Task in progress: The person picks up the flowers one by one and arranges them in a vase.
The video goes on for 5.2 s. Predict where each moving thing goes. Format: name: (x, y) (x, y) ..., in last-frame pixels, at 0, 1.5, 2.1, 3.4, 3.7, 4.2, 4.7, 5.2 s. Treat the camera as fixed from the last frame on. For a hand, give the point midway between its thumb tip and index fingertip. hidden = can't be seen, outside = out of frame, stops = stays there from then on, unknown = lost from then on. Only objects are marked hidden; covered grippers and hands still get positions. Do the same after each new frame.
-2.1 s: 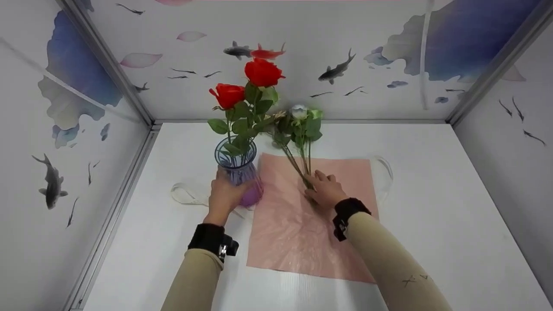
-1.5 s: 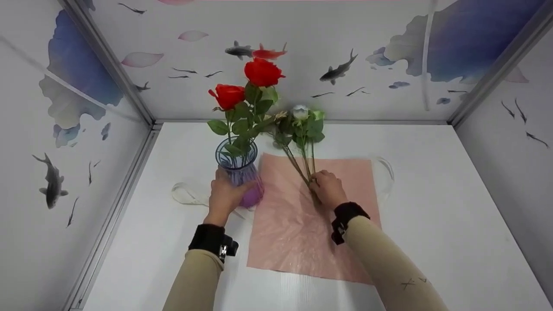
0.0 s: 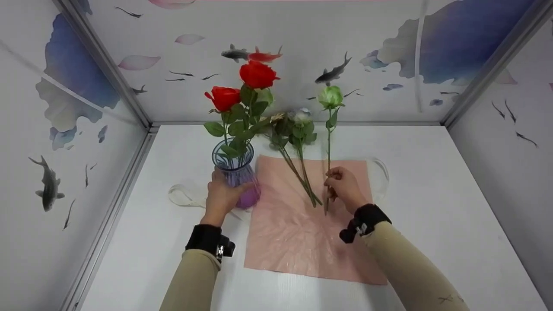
light green rose: (330, 119) (354, 107) (357, 108) (378, 135) (384, 134) (387, 124) (391, 113) (378, 103)
right hand: (330, 178) (329, 175) (332, 175) (345, 160) (348, 155) (345, 145) (341, 135) (332, 127)

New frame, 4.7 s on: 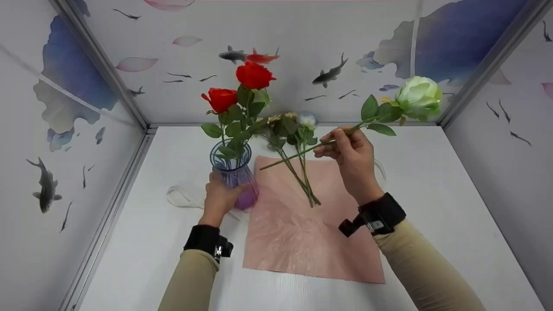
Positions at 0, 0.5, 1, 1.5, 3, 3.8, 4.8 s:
light green rose: (386, 113) (373, 103) (356, 100) (337, 104) (307, 122) (295, 130) (288, 126)
right hand: (337, 135) (328, 127) (310, 129) (295, 134) (270, 144) (258, 150) (264, 144)

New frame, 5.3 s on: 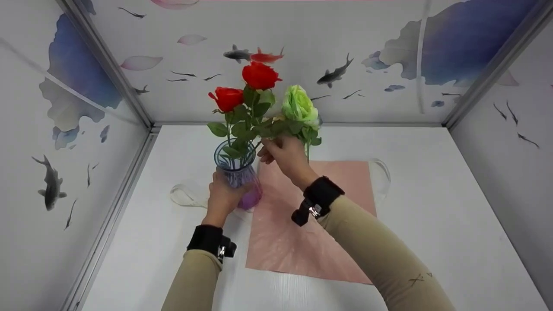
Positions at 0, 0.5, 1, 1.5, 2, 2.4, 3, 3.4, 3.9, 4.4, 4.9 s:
light green rose: (289, 122) (278, 120) (272, 116) (268, 117) (272, 124) stops
right hand: (266, 145) (262, 142) (264, 148) (260, 141) (267, 157) (284, 155) (315, 162) (321, 171) (317, 181) (316, 186) (312, 190)

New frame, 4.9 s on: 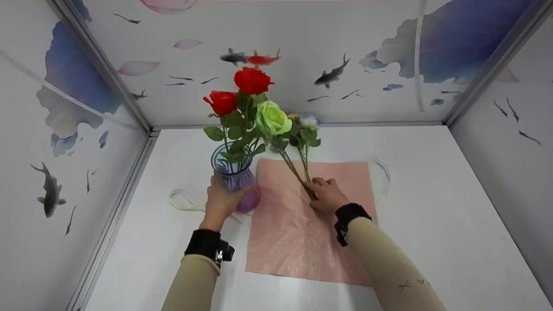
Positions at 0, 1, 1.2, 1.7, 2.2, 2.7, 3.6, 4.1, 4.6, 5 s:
pale blue rose: (308, 135) (312, 135) (312, 136) (311, 137) (310, 139) (312, 135) (340, 110) (320, 98) (293, 86) (280, 75)
right hand: (312, 191) (313, 192) (317, 191) (328, 183) (340, 185) (346, 190) (336, 181) (322, 179) (303, 180) (289, 175)

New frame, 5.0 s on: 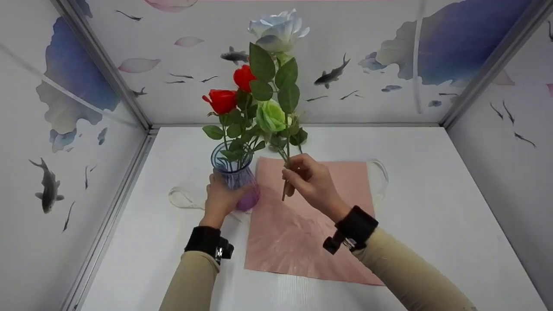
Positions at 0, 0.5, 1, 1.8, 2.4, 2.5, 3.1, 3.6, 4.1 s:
pale blue rose: (281, 73) (261, 56) (254, 46) (245, 56) (232, 67) (232, 72) (263, 89) (271, 100) (279, 120)
right hand: (289, 173) (270, 159) (255, 147) (250, 145) (243, 152) (243, 152) (245, 153) (243, 144) (244, 145)

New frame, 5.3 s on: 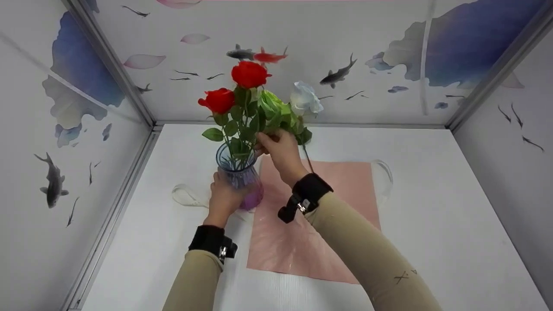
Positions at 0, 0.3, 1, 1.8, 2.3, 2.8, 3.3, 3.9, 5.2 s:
pale blue rose: (296, 115) (289, 113) (268, 109) (267, 113) (269, 118) stops
right hand: (261, 136) (259, 137) (257, 139) (258, 143) (262, 146) (286, 151) (307, 157) (314, 169) (316, 189)

